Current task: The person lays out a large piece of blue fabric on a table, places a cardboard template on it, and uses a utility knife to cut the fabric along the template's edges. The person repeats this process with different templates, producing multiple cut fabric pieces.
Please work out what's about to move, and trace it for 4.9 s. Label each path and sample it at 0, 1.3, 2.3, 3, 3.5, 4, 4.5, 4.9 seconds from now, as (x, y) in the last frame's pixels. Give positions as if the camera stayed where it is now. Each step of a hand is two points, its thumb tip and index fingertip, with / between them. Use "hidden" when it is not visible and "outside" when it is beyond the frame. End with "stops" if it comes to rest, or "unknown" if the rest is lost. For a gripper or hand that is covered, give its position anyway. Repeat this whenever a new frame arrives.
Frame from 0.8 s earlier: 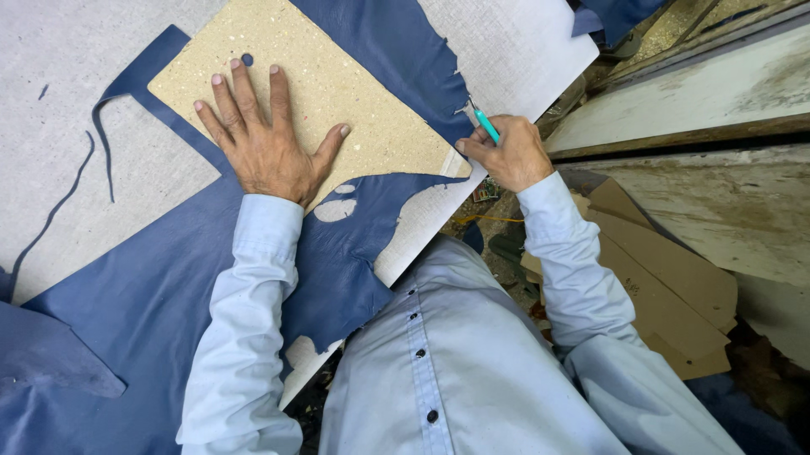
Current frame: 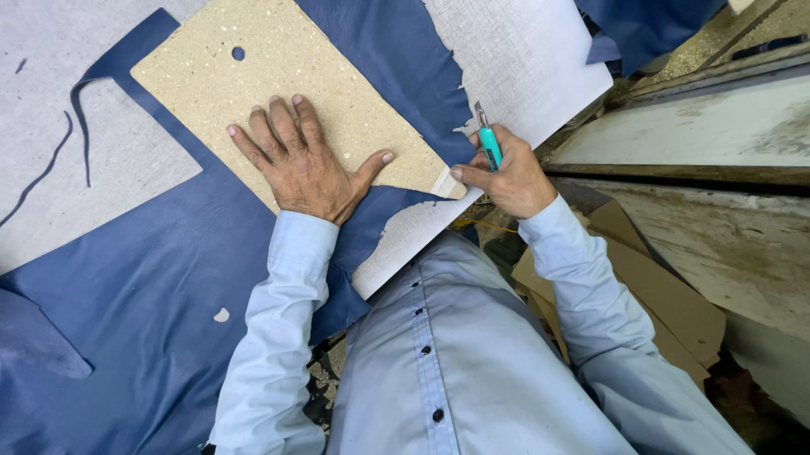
teal utility knife: (489, 142) (519, 137) (345, 122) (344, 112) (170, 56) outside outside (456, 167)
left hand: (392, 156)/(295, 100) (393, 161)/(290, 100) (183, 40)/(157, 29) (262, 101)/(226, 64) (343, 130)/(236, 80) (345, 142)/(235, 88) (340, 137)/(224, 80) (330, 141)/(216, 79)
right hand: (459, 169)/(473, 151) (509, 158)/(510, 129) (335, 130)/(312, 78) (346, 124)/(320, 67) (197, 49)/(158, 42) outside outside (472, 183)/(461, 163)

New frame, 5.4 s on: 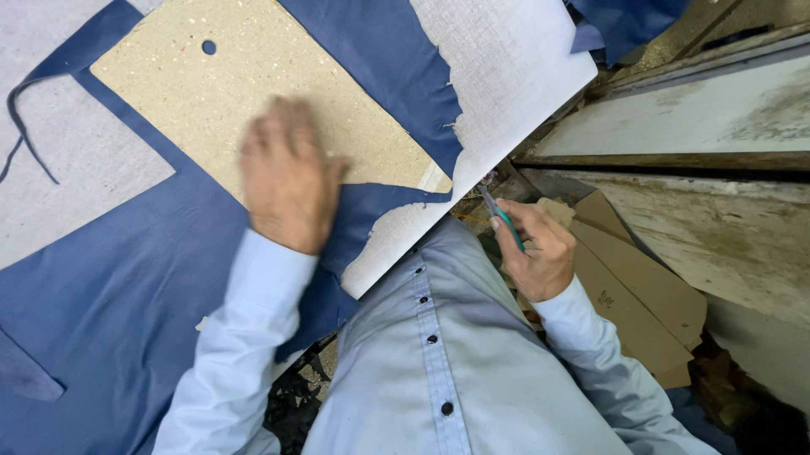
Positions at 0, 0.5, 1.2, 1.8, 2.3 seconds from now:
teal utility knife: (502, 219) (468, 204) (516, 258) (315, 206) (376, 164)
left hand: (348, 159)/(298, 101) (421, 213)/(438, 175) (420, 198)/(440, 168) (271, 187)/(314, 99) (274, 189)/(324, 97)
right hand: (500, 219)/(506, 200) (462, 208)/(466, 185) (511, 243)/(523, 222) (327, 214)/(302, 209) (319, 213)/(295, 206)

